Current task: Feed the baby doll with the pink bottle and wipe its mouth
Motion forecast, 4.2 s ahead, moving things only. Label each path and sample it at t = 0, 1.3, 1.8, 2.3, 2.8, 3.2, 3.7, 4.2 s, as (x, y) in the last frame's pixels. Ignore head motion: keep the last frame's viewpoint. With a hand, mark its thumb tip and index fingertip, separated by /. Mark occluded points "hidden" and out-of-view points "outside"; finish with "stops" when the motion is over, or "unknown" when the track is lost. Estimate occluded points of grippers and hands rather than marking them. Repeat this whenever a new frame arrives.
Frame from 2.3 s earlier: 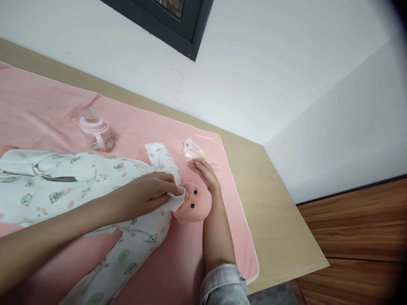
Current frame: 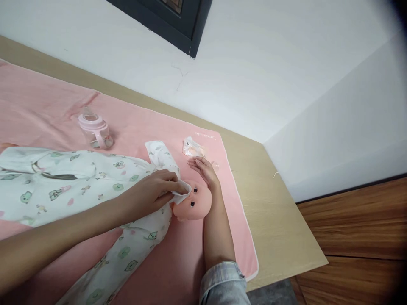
pink baby bottle: (95, 129) (95, 129) (95, 129) (90, 129) (108, 132) (131, 136) (152, 165) (173, 152)
clear bottle cap: (215, 165) (215, 165) (215, 165) (215, 165) (215, 166) (229, 148) (173, 154) (199, 140)
folded white wipe: (182, 192) (178, 158) (199, 142) (198, 147) stops
left hand: (174, 190)/(188, 195) (136, 143)/(151, 137) (80, 117)/(74, 94) (94, 131)/(89, 110) unknown
right hand: (196, 160)/(194, 159) (188, 159)/(181, 158) (200, 151)/(202, 142) (214, 155)/(214, 152) (211, 169)/(218, 158) (226, 151)/(232, 142) (163, 168)/(174, 130) (180, 155)/(211, 122)

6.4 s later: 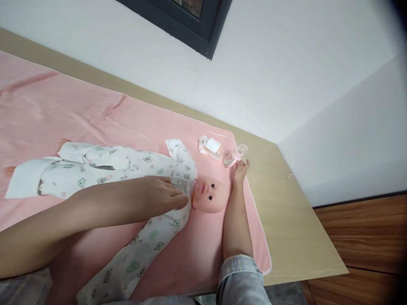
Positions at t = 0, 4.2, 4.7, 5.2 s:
right hand: (243, 160)/(248, 160) (243, 160)/(247, 159) (236, 154)/(250, 148) (236, 151)/(253, 143)

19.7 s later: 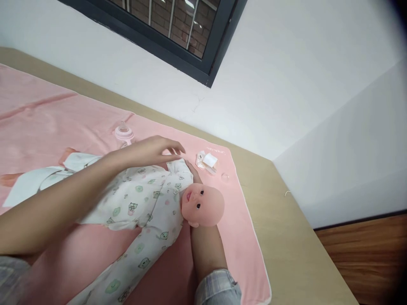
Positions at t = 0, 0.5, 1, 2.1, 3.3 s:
folded white wipe: (210, 160) (210, 160) (210, 160) (223, 165) (190, 178)
left hand: (179, 156)/(182, 154) (216, 185)/(214, 189) (223, 186)/(212, 198) (204, 163)/(207, 163) (199, 179)/(199, 177)

